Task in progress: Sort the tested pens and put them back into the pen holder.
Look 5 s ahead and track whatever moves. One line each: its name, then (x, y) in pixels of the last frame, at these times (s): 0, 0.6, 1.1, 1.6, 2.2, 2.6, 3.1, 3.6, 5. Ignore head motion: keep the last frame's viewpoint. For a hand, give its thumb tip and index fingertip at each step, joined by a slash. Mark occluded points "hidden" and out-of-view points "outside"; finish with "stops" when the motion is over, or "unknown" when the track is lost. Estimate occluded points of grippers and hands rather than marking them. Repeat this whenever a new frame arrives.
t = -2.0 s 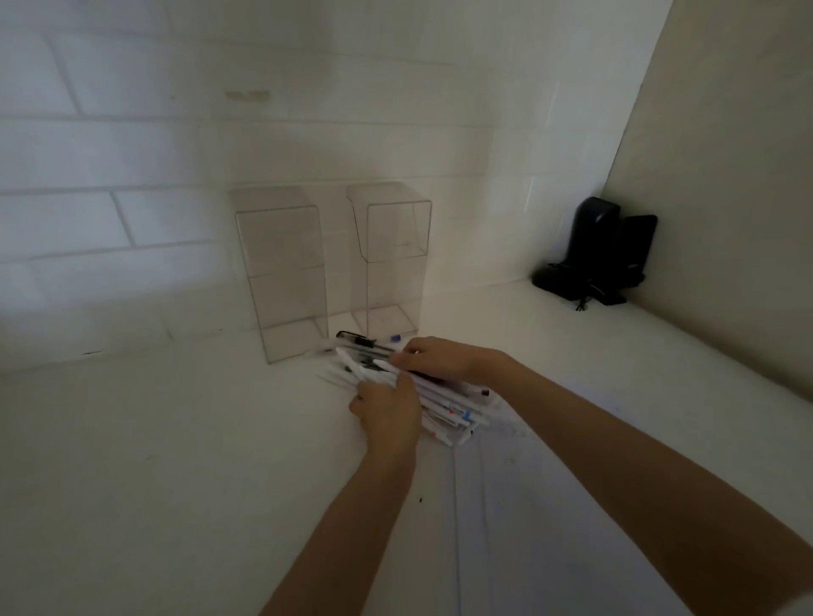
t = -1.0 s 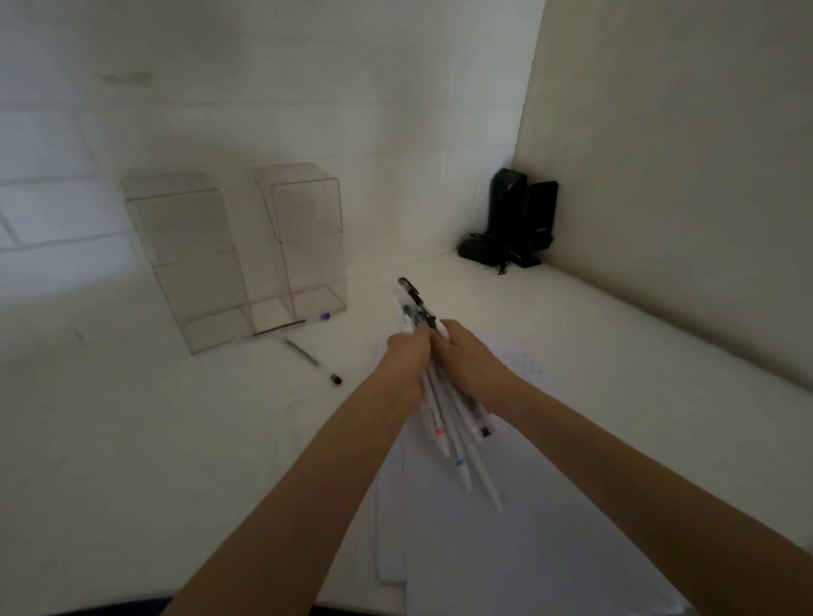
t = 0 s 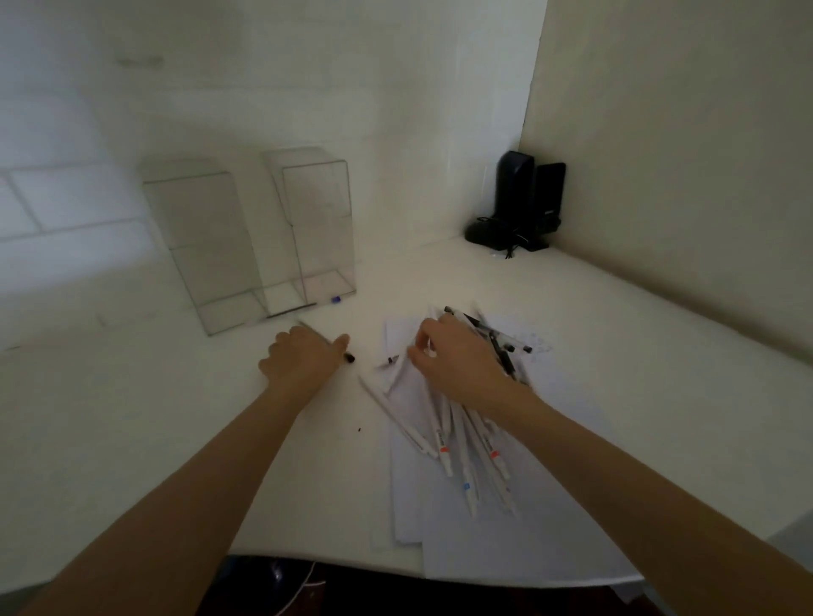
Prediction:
clear lidded pen holder: (206, 246) (206, 246) (206, 246) (206, 246) (206, 246) (215, 247) (252, 287) (254, 277) (236, 279)
clear pen with blue cap: (295, 310) (295, 310) (282, 303) (328, 291) (428, 370) hidden hidden hidden hidden
clear pen with black cap: (324, 340) (412, 352) hidden hidden hidden hidden hidden hidden hidden
left hand: (341, 337)/(298, 342) (406, 352)/(396, 356) (226, 301)/(155, 282) (234, 326)/(191, 312) (235, 297)/(172, 280) (230, 304)/(178, 262) (258, 362)/(207, 299) (192, 199)/(189, 180) (183, 185)/(127, 165)
right hand: (409, 343)/(421, 344) (416, 323)/(425, 336) (313, 299)/(314, 287) (336, 293)/(335, 278) (350, 291)/(350, 293) (235, 266)/(256, 260) (283, 321)/(295, 297) (270, 331)/(293, 292) (289, 329)/(305, 288)

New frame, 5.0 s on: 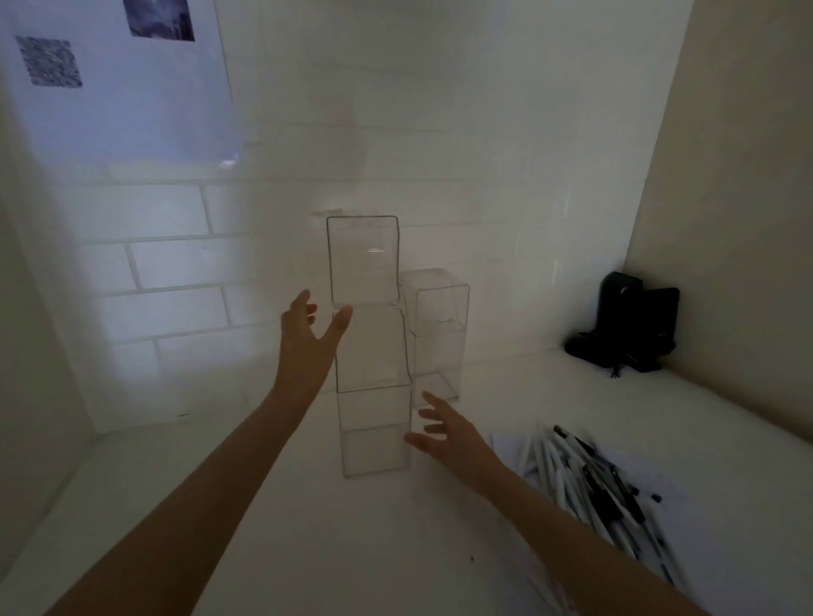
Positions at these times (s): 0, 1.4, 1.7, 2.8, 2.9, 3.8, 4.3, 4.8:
clear pinkish lidded pen holder: (436, 333) (460, 373) (441, 369) (432, 368) (433, 369) stops
white pens with orange bands: hidden hidden hidden hidden hidden hidden (516, 554) (506, 571)
left hand: (350, 307)/(309, 287) (402, 408)/(329, 364) (397, 397)/(333, 355) (363, 369)/(308, 342) (368, 320)/(335, 287) (409, 352)/(386, 329) (480, 466)/(455, 487) (504, 518)/(469, 513)
right hand: (406, 434)/(420, 393) (473, 374)/(491, 345) (445, 379)/(459, 350) (434, 234)/(437, 258) (437, 232)/(436, 257) (463, 269)/(460, 255) (554, 418)/(551, 426) (553, 556)/(614, 571)

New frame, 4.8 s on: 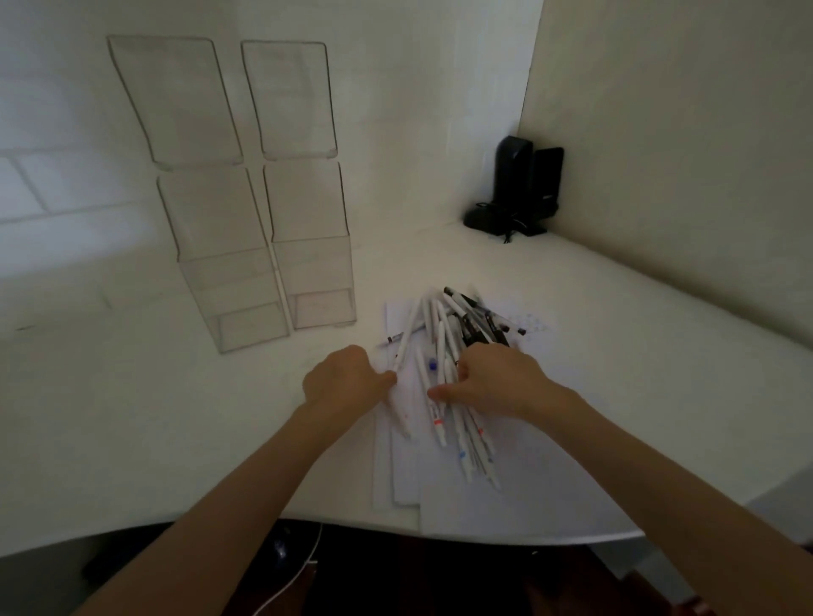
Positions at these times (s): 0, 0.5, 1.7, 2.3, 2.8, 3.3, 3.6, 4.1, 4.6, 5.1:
white pens with orange bands: (394, 409) (366, 392) (429, 421) (277, 181) (315, 281) (315, 281) (315, 281) (315, 281) (315, 281) hidden
white pens with blue bands: (457, 425) (451, 395) (478, 286) (334, 178) (330, 278) (330, 278) (330, 278) (330, 278) (330, 278) hidden
white pen: (406, 335) (406, 335) (406, 335) (406, 335) (406, 335) (410, 326) (392, 329) (382, 346) (361, 359) (256, 225)
small handful of white pens: hidden hidden hidden hidden (472, 418) (472, 418) (471, 428) (462, 405) (463, 380) (442, 223)
left hand: (392, 368)/(362, 371) (374, 355)/(366, 376) (405, 395)/(427, 395) (284, 183)/(253, 117) (310, 228)/(303, 208) (413, 347)/(390, 343) (381, 334)/(374, 343) (365, 349)/(370, 356) (360, 351)/(353, 356) (255, 226)/(253, 209)
right hand: (429, 387)/(475, 387) (442, 349)/(464, 366) (458, 274)/(454, 266) (326, 164)/(338, 136) (366, 212)/(362, 205) (460, 341)/(478, 352) (443, 409)/(489, 397) (439, 411)/(485, 408) (476, 390)/(476, 398) (458, 210)/(458, 229)

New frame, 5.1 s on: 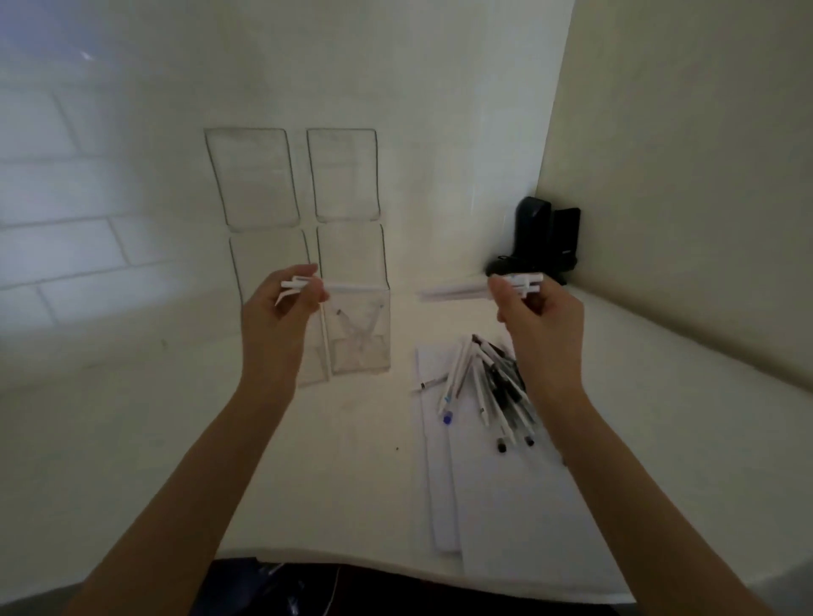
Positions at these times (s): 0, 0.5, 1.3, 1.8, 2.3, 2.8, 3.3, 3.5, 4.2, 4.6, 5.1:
white pen: (324, 286) (338, 275) hidden hidden hidden hidden hidden hidden hidden hidden hidden
small handful of white pens: (485, 288) (425, 257) (367, 314) (367, 314) (367, 314) (367, 314) hidden hidden hidden hidden hidden
pair of white pens: hidden hidden (445, 380) (453, 370) (415, 365) (406, 375) (329, 244) (340, 264) (358, 320) hidden hidden
white pen: hidden hidden hidden hidden hidden hidden hidden hidden (454, 370) (437, 376) (385, 387)
left hand: (318, 284)/(318, 270) (338, 265)/(332, 265) (384, 339)/(390, 333) (453, 387)/(432, 376) (405, 378)/(403, 395) (401, 387)/(402, 390) (315, 234)/(310, 234) (335, 242)/(326, 239) (461, 378)/(444, 371) (419, 386)/(409, 391) (365, 395)/(362, 404)
right hand: (496, 275)/(496, 292) (437, 247)/(438, 266) (457, 329)/(459, 330) (478, 365)/(489, 386) (448, 374)/(470, 378) (420, 350)/(419, 357) (406, 292)/(399, 306) (424, 296)/(418, 308) (482, 389)/(500, 404) (475, 391)/(492, 395) (457, 383)/(471, 392)

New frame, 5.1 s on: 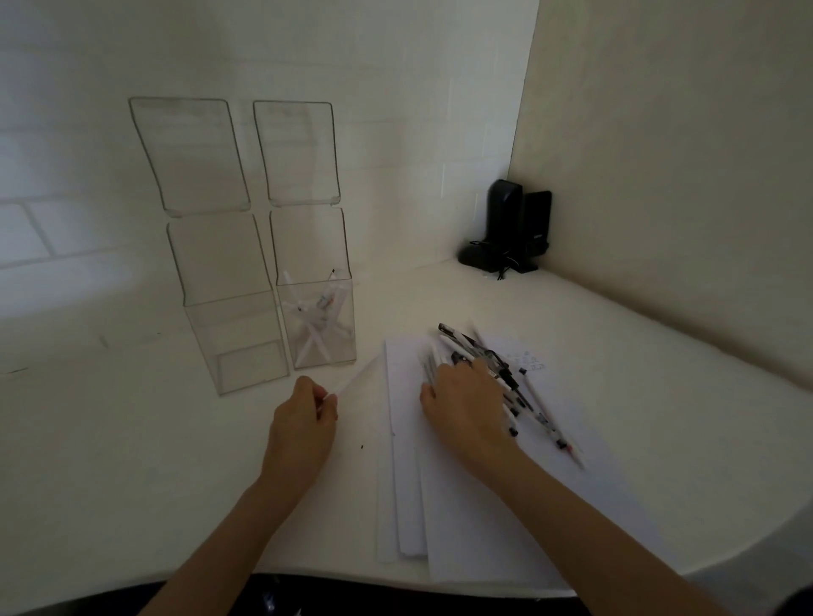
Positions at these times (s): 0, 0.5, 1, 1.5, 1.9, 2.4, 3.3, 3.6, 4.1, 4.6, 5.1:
clear pen with blue cap: (429, 375) (433, 390) (417, 346) (366, 265) (222, 303) (240, 337) stops
white pen: (349, 382) (328, 376) (244, 232) (287, 290) (287, 290) (287, 290) (287, 290) (287, 290) hidden hidden hidden
white pen: hidden hidden hidden hidden hidden (444, 381) (420, 384) (403, 384) (212, 215) (288, 283) hidden
white pen: hidden hidden hidden hidden hidden hidden (451, 383) (437, 370) (336, 219) (331, 268) hidden
left hand: (328, 391)/(325, 401) (305, 369)/(303, 371) (225, 208)/(222, 217) (203, 266)/(201, 268) (157, 332)/(160, 336) (353, 378)/(352, 382) (428, 382)/(395, 381) (405, 398)/(387, 390) (173, 176)/(174, 178) (270, 238)/(268, 241) (215, 257)/(226, 259)
right hand: (425, 375)/(441, 384) (418, 364)/(423, 372) (405, 320)/(418, 333) (367, 235)/(365, 251) (196, 242)/(221, 237) (425, 324)/(424, 327) (449, 402)/(466, 397) (451, 367)/(454, 370) (346, 197)/(345, 211) (338, 249)/(334, 246) (286, 267)/(288, 270)

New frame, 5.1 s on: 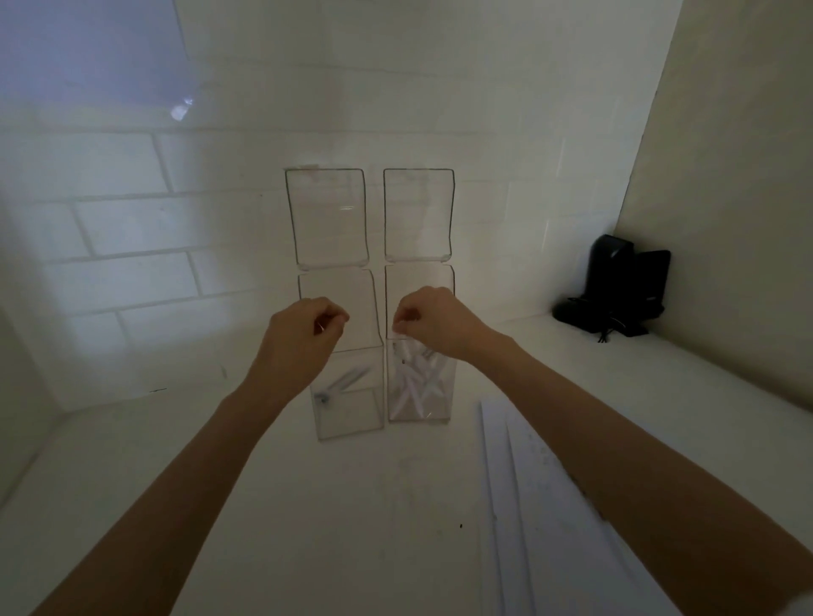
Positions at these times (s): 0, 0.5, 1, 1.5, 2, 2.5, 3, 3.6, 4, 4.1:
black gel pen: hidden (583, 482) (591, 488) (554, 463) (334, 272) (336, 345) (337, 358) stops
black gel pen: hidden hidden (622, 470) (574, 452) (451, 291) (352, 348) (360, 368) stops
black gel pen: hidden hidden hidden hidden hidden hidden hidden (582, 470) (573, 492) (551, 473)
black gel pen: hidden hidden hidden hidden hidden hidden hidden (654, 493) (629, 450) (619, 431)
left hand: (338, 312)/(345, 314) (407, 353)/(414, 356) (585, 467)/(559, 470) (550, 469)/(526, 462) (347, 272)/(340, 276) (338, 335)/(323, 314) (505, 433)/(500, 435) (588, 443)/(555, 440) (589, 458)/(562, 459) (577, 441)/(558, 455)
right hand: (396, 323)/(396, 324) (470, 324)/(469, 330) (605, 462)/(618, 467) (574, 450)/(584, 444) (447, 294)/(460, 271) (391, 313)/(392, 299) (589, 402)/(587, 402) (623, 462)/(643, 473) (624, 452)/(634, 472) (615, 432)/(619, 447)

